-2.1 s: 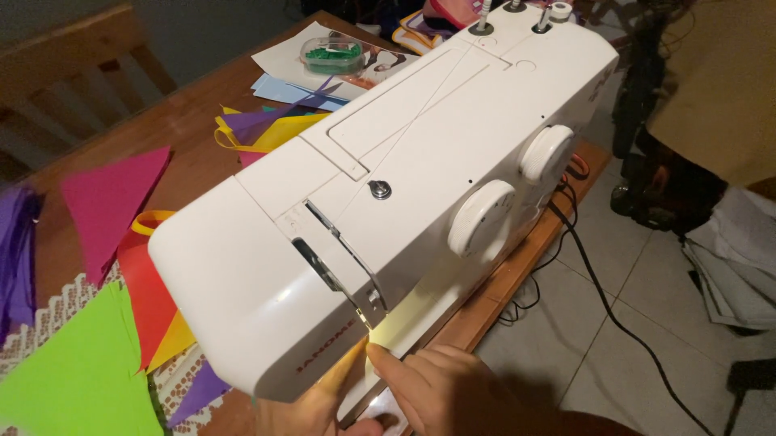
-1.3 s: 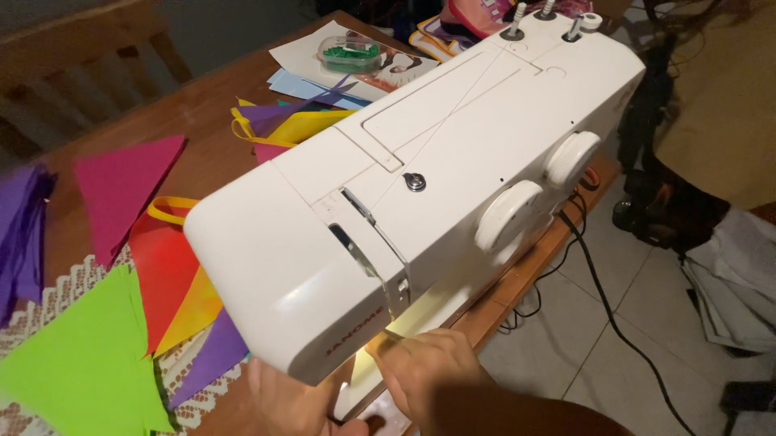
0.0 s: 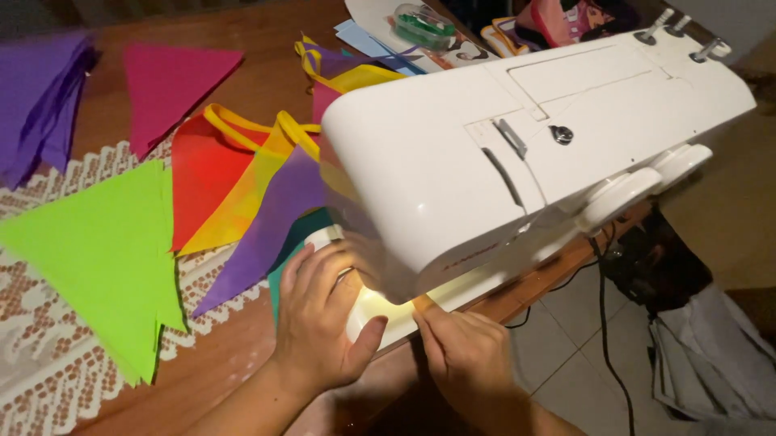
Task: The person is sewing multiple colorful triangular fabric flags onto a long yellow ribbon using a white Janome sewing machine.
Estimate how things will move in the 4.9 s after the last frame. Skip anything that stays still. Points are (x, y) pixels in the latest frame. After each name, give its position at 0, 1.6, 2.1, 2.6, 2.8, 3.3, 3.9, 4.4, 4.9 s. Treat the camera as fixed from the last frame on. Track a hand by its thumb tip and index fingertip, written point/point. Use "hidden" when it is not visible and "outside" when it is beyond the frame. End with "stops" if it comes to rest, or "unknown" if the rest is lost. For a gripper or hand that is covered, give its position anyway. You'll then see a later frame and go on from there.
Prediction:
yellow ribbon with sewn colorful flags: (249, 194) hidden hidden (264, 177) (265, 176) (265, 186) (274, 190) (268, 183) (267, 183)
magenta triangular fabric flag: (170, 85) (173, 73) (120, 3) (235, 380) (242, 383) (266, 390) (420, 356) (437, 359) (434, 364)
left hand: (381, 316)/(369, 284) (152, 135)/(165, 122) (50, 111)/(41, 100) outside (191, 394)/(175, 391) (220, 366)/(211, 350) (375, 321)/(391, 294) (400, 366)/(412, 318) (401, 372)/(418, 320)

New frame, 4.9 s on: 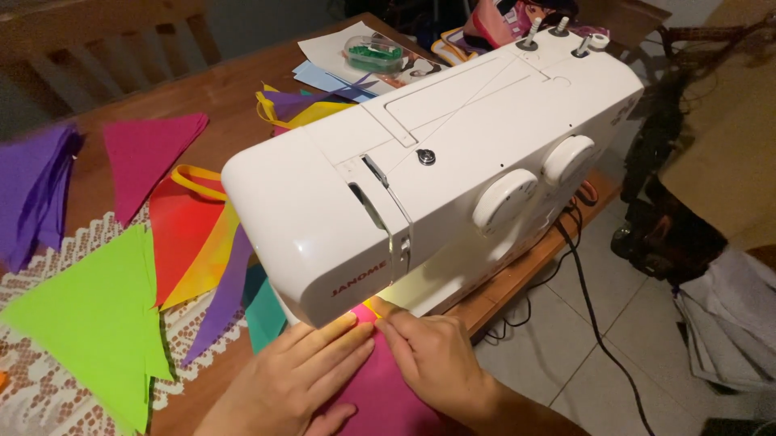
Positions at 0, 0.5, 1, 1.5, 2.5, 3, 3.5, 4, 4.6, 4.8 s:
magenta triangular fabric flag: (378, 388) (376, 387) (377, 385) (378, 375) (379, 381) (370, 374) (361, 367) (378, 378) stops
left hand: (362, 398)/(371, 344) (373, 409)/(370, 335) (373, 402)/(368, 328) (388, 397)/(373, 323) (390, 404)/(369, 319) (384, 399)/(362, 319) (372, 391)/(350, 310) (358, 370)/(364, 324) (359, 346)/(371, 314) (357, 343)/(367, 317)
right hand: (383, 325)/(380, 317) (387, 326)/(377, 304) (388, 326)/(377, 303) (387, 328)/(377, 301) (392, 334)/(381, 312) (394, 341)/(376, 307) (382, 345)/(387, 342) (394, 337)/(384, 302) (399, 340)/(381, 312) (394, 344)/(377, 311)

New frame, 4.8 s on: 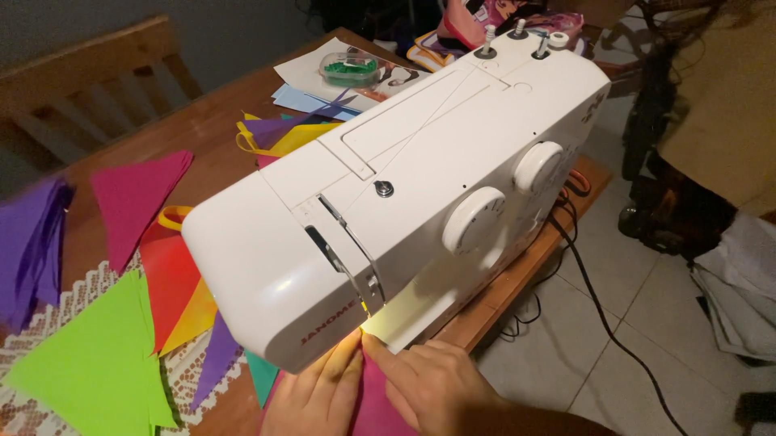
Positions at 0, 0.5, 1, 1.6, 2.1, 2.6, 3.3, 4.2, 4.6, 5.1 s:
magenta triangular fabric flag: (376, 406) (366, 402) (350, 392) (376, 394) (394, 389) (375, 373) (272, 379) (258, 379) (237, 370) (225, 360)
left hand: (351, 373)/(359, 344) (338, 373)/(346, 339) (347, 373)/(349, 341) (356, 375)/(362, 339) (353, 351)/(359, 333) (377, 405)/(344, 336) (386, 411)/(356, 339) (363, 372)/(354, 336) (370, 403)/(339, 333) (373, 406)/(343, 334)
right hand: (390, 369)/(368, 338) (379, 373)/(367, 339) (385, 358)/(367, 327) (395, 380)/(367, 338) (380, 378)/(360, 337) (373, 360)/(383, 364) (388, 360)/(368, 335) (386, 375)/(366, 346) (372, 358)/(380, 354) (385, 363)/(364, 330)

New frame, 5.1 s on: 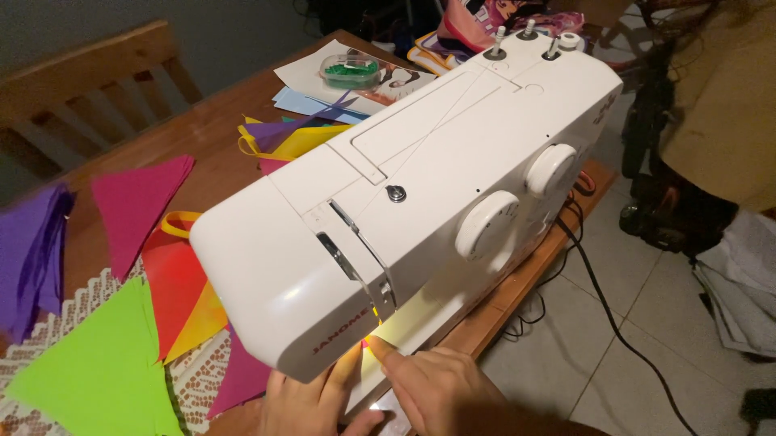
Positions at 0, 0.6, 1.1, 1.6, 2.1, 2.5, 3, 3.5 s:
yellow ribbon with sewn colorful flags: (186, 291) (185, 293) (184, 291) (188, 285) (186, 293) (185, 291) (183, 290) (177, 268)
magenta triangular fabric flag: (242, 378) (242, 375) (231, 362) (204, 326) stops
left hand: (382, 413)/(351, 341) (392, 405)/(358, 331) (377, 405)/(340, 332) (364, 401)/(338, 335) (379, 411)/(371, 330) (384, 406)/(368, 327) (382, 406)/(367, 326) (361, 401)/(339, 341)
right hand: (395, 370)/(374, 338) (399, 368)/(375, 343) (397, 373)/(387, 364) (384, 361)/(388, 357) (390, 377)/(381, 356) (395, 382)/(384, 361) (386, 370)/(371, 346) (387, 360)/(393, 368)

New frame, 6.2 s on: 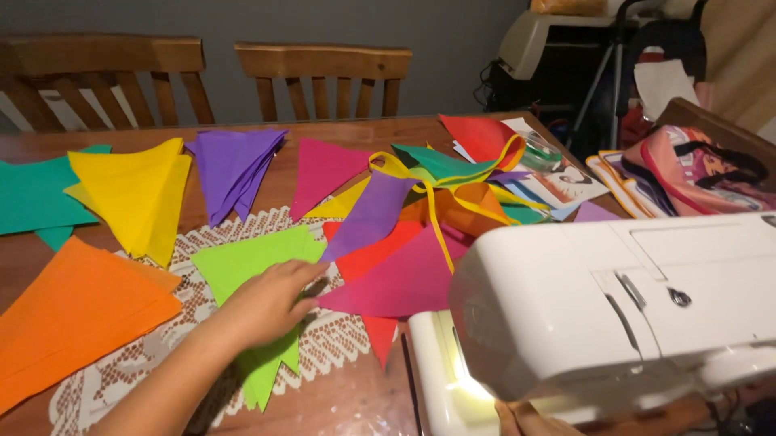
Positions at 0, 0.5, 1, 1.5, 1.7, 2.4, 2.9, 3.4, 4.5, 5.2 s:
yellow ribbon with sewn colorful flags: (418, 200) (409, 201) (409, 202) (409, 201) (410, 200) (413, 205) (413, 204) (419, 204) (414, 219) (417, 210)
orange triangular fabric flag: (79, 309) (79, 309) (80, 300) (87, 292) (76, 290) (82, 294) (97, 298) (14, 270) outside outside
left hand: (314, 303)/(328, 264) (89, 309)/(84, 279) (86, 323)/(84, 311) (56, 305)/(49, 311) (24, 312)/(27, 294) (104, 338)/(92, 315) (72, 317)/(65, 315) outside outside outside/(492, 428)
right hand: (501, 407)/(509, 413) (506, 388)/(500, 369) (513, 394)/(506, 370) (508, 391)/(508, 376) (506, 391)/(508, 376) (507, 396)/(508, 377) (508, 394)/(508, 376) (502, 394)/(503, 374) (490, 401)/(501, 419) (493, 405)/(504, 435)

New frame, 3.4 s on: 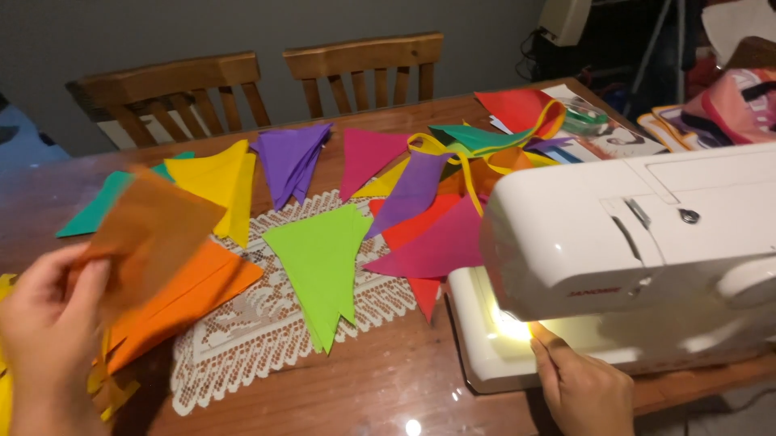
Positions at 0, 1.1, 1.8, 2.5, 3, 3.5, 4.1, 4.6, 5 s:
yellow ribbon with sewn colorful flags: (452, 172) (447, 183) (449, 176) (447, 178) (448, 178) (448, 181) (451, 175) (473, 161) (471, 162)
orange triangular fabric flag: (148, 236) (465, 416) (526, 405) (526, 408) (528, 409) (522, 408) (495, 401) (538, 408) (547, 415)
left hand: (101, 260)/(102, 246) (424, 391)/(433, 395) (510, 415)/(527, 363) (507, 424)/(525, 365) (510, 428)/(526, 365) (501, 425)/(526, 361) (501, 377)/(454, 356) (532, 366)/(544, 363) (525, 381)/(542, 350)
right hand: (541, 342)/(542, 323) (528, 345)/(539, 362) (531, 348)/(543, 376) (543, 342)/(565, 379) (538, 343)/(545, 345) (545, 337)/(551, 364) (543, 343)/(543, 344) (545, 344)/(542, 335) (550, 346)/(543, 333)

